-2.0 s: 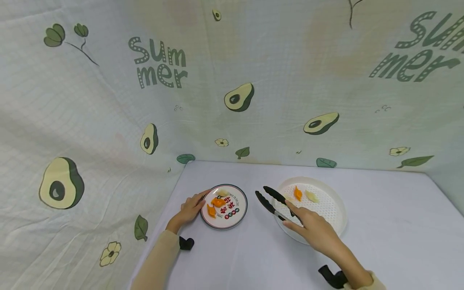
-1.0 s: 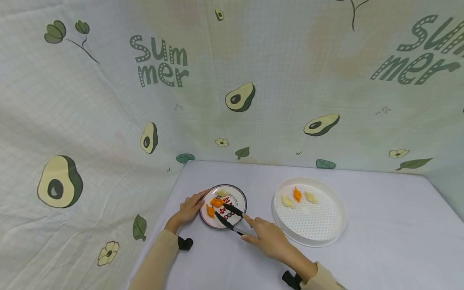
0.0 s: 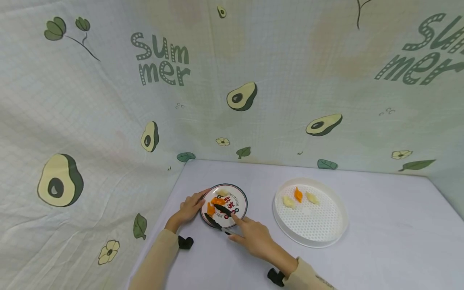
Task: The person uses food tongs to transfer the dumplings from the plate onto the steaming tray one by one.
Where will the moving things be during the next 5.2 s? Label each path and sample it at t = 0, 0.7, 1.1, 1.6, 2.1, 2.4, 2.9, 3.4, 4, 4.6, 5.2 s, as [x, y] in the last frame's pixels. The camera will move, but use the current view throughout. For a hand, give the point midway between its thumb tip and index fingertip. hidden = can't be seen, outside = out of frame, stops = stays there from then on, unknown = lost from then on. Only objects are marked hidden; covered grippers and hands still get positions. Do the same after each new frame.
black and silver food tongs: [230, 226] [228, 225] [228, 226] [228, 225] [229, 226] [232, 225] [238, 226] [252, 224] [275, 223] [301, 224] [317, 229]
orange dumpling: [210, 209] [210, 209] [211, 209] [211, 209] [211, 209] [213, 207] [217, 207] [227, 204] [247, 199] [271, 197] [288, 204]
right hand: [231, 229] [228, 230] [227, 230] [228, 230] [229, 230] [231, 229] [238, 230] [249, 228] [274, 227] [301, 227] [319, 235]

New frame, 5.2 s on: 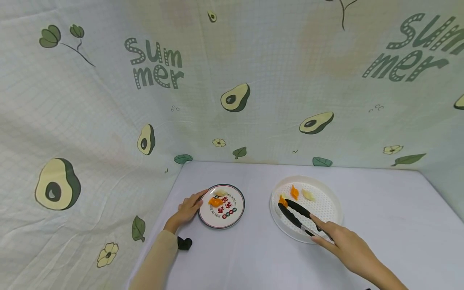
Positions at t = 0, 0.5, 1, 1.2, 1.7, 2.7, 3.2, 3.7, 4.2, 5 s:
black and silver food tongs: [311, 225] [313, 227] [312, 228] [312, 228] [311, 228] [311, 218] [302, 215] [278, 213] [260, 213] [245, 212]
orange dumpling: [283, 201] [284, 206] [285, 209] [285, 211] stops
right hand: [314, 230] [315, 233] [315, 233] [315, 234] [315, 234] [315, 224] [304, 218] [280, 216] [260, 215] [244, 215]

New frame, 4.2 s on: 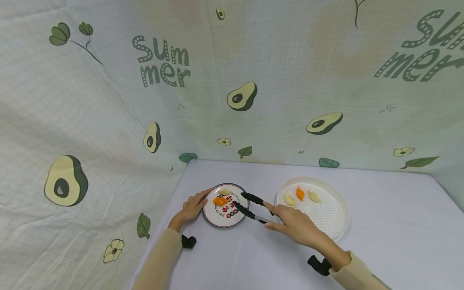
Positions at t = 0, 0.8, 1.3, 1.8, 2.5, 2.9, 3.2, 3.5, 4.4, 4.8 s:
black and silver food tongs: [265, 213] [250, 212] [245, 212] [242, 211] [242, 211] [242, 211] [243, 211] [245, 212] [256, 213] [263, 213]
orange dumpling: [220, 201] [220, 201] [220, 201] [220, 201] [221, 200] [222, 200] [222, 199] [223, 199] [231, 198] [239, 198]
right hand: [265, 216] [249, 215] [245, 215] [242, 215] [242, 216] [242, 216] [243, 215] [244, 216] [256, 218] [263, 218]

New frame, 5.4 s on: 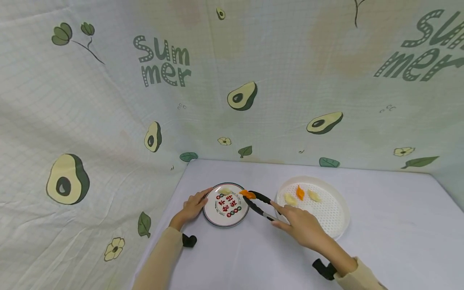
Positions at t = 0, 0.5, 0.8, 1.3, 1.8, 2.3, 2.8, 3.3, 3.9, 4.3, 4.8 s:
black and silver food tongs: [273, 212] [282, 210] [291, 210] [305, 213] [319, 218] [328, 221] [332, 224] [332, 224] [333, 224] [335, 221] [324, 212]
orange dumpling: [247, 194] [256, 191] [264, 190] [278, 192] [291, 195] [301, 199] [306, 203] stops
right hand: [273, 215] [283, 214] [292, 213] [307, 218] [321, 222] [330, 226] [335, 228] [334, 228] [336, 228] [337, 225] [326, 216]

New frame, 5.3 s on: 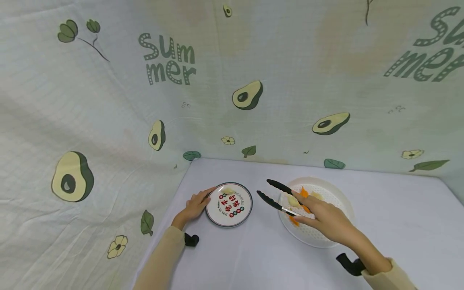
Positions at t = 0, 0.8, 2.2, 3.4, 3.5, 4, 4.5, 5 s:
black and silver food tongs: [293, 203] [255, 197] [249, 198] [267, 203] [272, 203] [306, 207] [325, 215] [336, 226]
pale white dumpling: [228, 190] [228, 190] [230, 190] [240, 190] [245, 190] [274, 189] [290, 194] [300, 206]
right hand: [297, 207] [256, 201] [248, 202] [268, 207] [273, 207] [307, 211] [326, 219] [338, 231]

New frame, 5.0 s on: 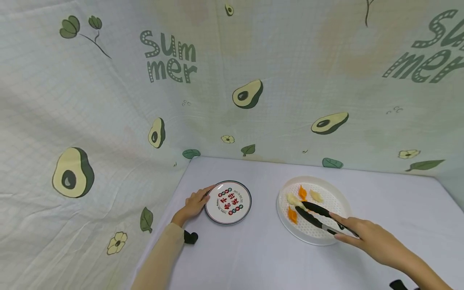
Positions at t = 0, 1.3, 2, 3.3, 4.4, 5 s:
black and silver food tongs: [334, 224] [348, 231] [356, 225] [395, 208] [394, 221] hidden
pale white dumpling: [299, 204] [310, 218] stops
right hand: [336, 229] [350, 236] [360, 227] [404, 207] [405, 222] unknown

